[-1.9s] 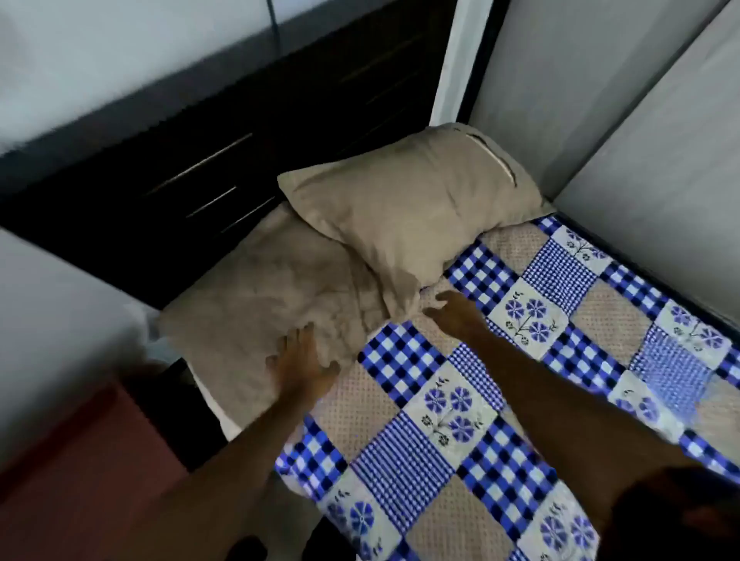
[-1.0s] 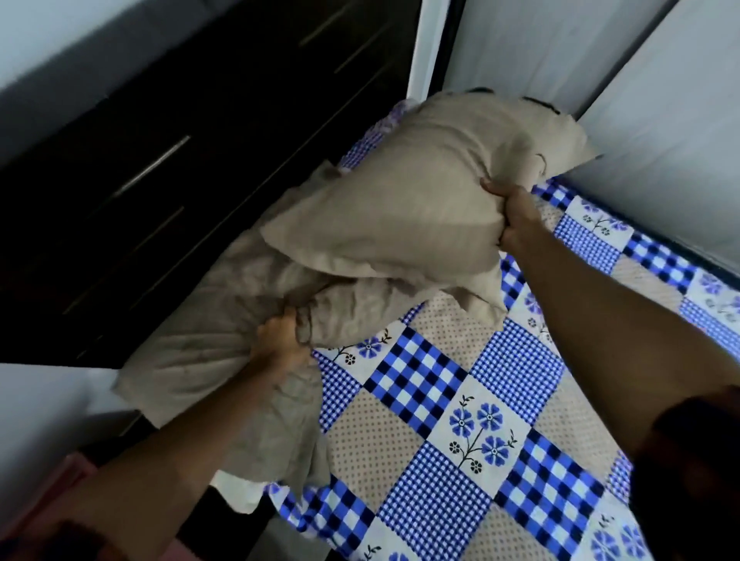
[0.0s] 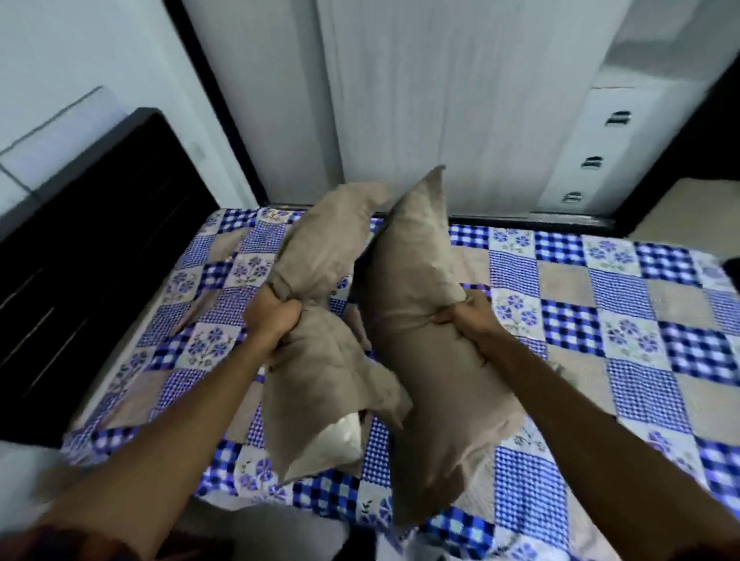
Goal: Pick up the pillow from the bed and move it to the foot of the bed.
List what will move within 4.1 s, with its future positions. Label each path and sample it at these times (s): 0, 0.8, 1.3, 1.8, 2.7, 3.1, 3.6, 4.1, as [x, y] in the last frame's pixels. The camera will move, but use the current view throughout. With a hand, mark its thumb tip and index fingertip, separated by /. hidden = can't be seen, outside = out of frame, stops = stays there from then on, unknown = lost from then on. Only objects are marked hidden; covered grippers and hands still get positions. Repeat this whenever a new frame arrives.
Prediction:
wrinkled brown pillow with white end: [318, 324] [577, 353] outside [690, 413] [711, 423] [711, 414] outside outside
smooth beige pillow: [428, 347] [713, 362] outside outside outside stops
left hand: [300, 303]/[288, 303] [622, 323]/[592, 308] outside outside/[717, 379] outside outside [677, 490]/[653, 477] [390, 492]/[379, 494]
right hand: [435, 321]/[435, 313] [688, 378]/[684, 362] outside outside outside outside outside [474, 472]/[467, 477]

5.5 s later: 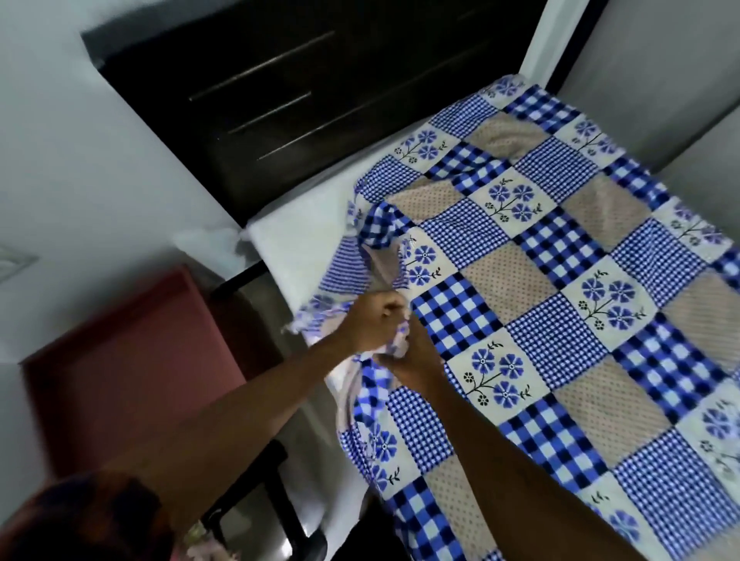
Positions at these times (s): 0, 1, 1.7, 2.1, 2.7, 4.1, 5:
blue checkered sheet: [543, 312] [555, 243] [507, 223] [514, 239] [559, 249] [572, 364] [572, 364]
left hand: [403, 315]/[403, 318] [383, 204]/[383, 184] [420, 170]/[428, 131] [427, 154]/[426, 131] [469, 151]/[471, 148] outside outside
right hand: [374, 355]/[396, 322] [472, 202]/[484, 194] [495, 138]/[515, 119] [514, 146]/[509, 153] [473, 187]/[469, 194] outside outside

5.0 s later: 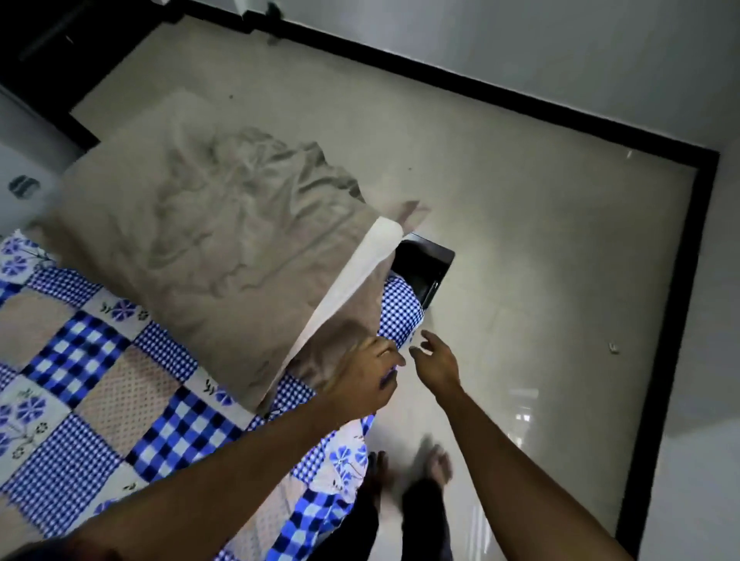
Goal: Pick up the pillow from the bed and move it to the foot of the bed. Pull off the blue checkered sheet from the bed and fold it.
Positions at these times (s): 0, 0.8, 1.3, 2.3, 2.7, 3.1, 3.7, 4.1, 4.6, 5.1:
wrinkled brown pillow with white end: [220, 243] [220, 243] [220, 243] [220, 243] [235, 239] [239, 243] outside outside outside outside
smooth beige pillow: [347, 330] [347, 330] [347, 330] [347, 330] [346, 372] [349, 371] [146, 549] outside outside outside
blue checkered sheet: [127, 416] [97, 420] [87, 425] [60, 462] stops
left hand: [391, 373]/[399, 366] [402, 319]/[406, 308] [393, 332]/[383, 329] [403, 295]/[405, 288] [179, 275]/[144, 319] [188, 284]/[229, 293] outside outside outside [137, 261]/[105, 257]
right hand: [412, 349]/[421, 333] [407, 313]/[401, 316] [409, 325]/[409, 317] [419, 186]/[418, 195] [316, 198]/[324, 188] [315, 209]/[319, 207] [75, 373]/[73, 349] [40, 529]/[57, 471] [97, 434]/[89, 422] [173, 208]/[170, 197]

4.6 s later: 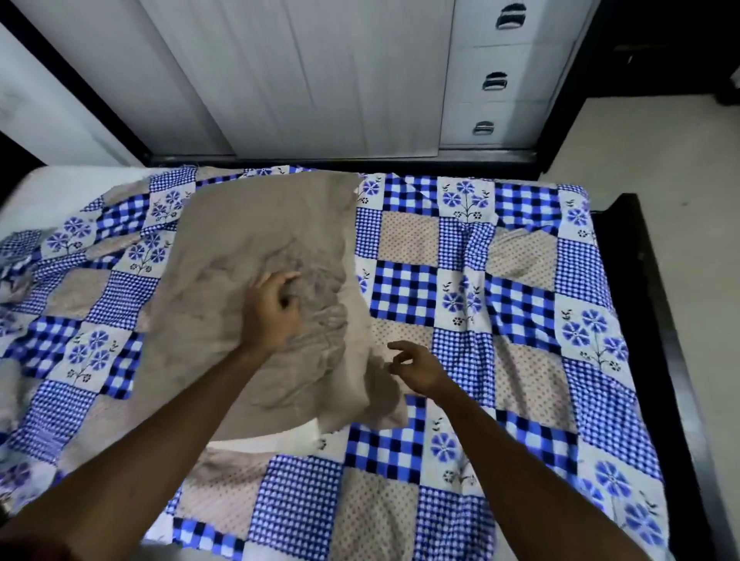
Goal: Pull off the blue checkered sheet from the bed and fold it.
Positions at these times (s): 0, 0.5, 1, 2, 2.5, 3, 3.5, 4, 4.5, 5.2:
blue checkered sheet: [416, 312] [416, 312] [416, 312] [495, 278] [478, 296] [486, 324] [497, 353] [509, 389] [462, 385] [421, 345]
left hand: [291, 301]/[297, 281] [527, 305]/[512, 274] [549, 270]/[541, 220] [518, 236]/[524, 236] [497, 259]/[515, 260] [544, 262]/[542, 260] [630, 474]/[659, 441] [578, 497]/[566, 487] [437, 469]/[432, 464] [402, 474]/[401, 460]
right hand: [388, 370]/[390, 351] [594, 301]/[598, 286] [582, 242]/[600, 225] [527, 248]/[521, 256] [538, 274]/[540, 254] [544, 281]/[540, 275] [647, 486]/[649, 483] [623, 527]/[613, 531] outside [417, 378]/[410, 370]

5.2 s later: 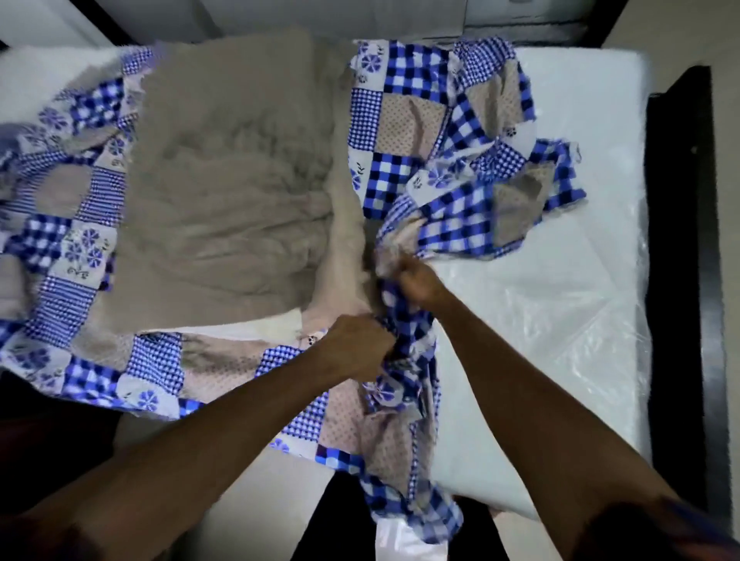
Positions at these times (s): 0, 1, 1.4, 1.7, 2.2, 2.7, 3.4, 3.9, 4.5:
wrinkled brown pillow with white end: [225, 185] [222, 191] [198, 178] [172, 109] [369, 31] [601, 253] [545, 260] [553, 241] [553, 241]
smooth beige pillow: [345, 249] [342, 274] [331, 254] [304, 267] [219, 307] [460, 399] [443, 406] [430, 390] [419, 376]
blue checkered sheet: [399, 231] outside outside outside outside outside outside [234, 219] [151, 211]
left hand: [375, 363]/[376, 351] [132, 164]/[178, 197] [99, 143]/[142, 159] [8, 42]/[81, 68] outside [530, 212]/[519, 219] [452, 200]/[439, 213] [385, 291]/[363, 273] [186, 210]/[175, 201]
right hand: [400, 274]/[394, 267] [264, 144]/[319, 144] [263, 126]/[301, 123] [279, 50]/[309, 48] outside outside/[727, 209] [665, 213]/[731, 164] [416, 280]/[433, 252] [368, 271]/[381, 236]

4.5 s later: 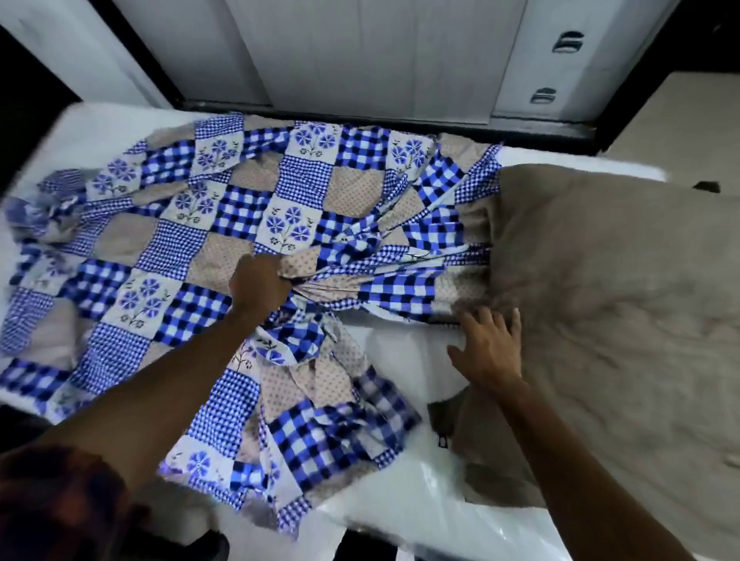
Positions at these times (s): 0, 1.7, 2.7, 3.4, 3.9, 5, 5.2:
blue checkered sheet: [237, 278] [259, 341] [203, 312] [180, 273] [255, 293] [174, 295] [176, 297]
left hand: [282, 283]/[270, 274] [364, 329]/[358, 305] [111, 320]/[66, 307] [200, 292]/[202, 290] [171, 363]/[155, 350] [95, 339]/[82, 340] [69, 346]/[82, 353]
right hand: [451, 353]/[461, 320] [436, 285]/[435, 286] [261, 315]/[308, 279] [245, 278]/[257, 267] [204, 421]/[222, 393] [155, 374]/[183, 375] [131, 322]/[148, 351]

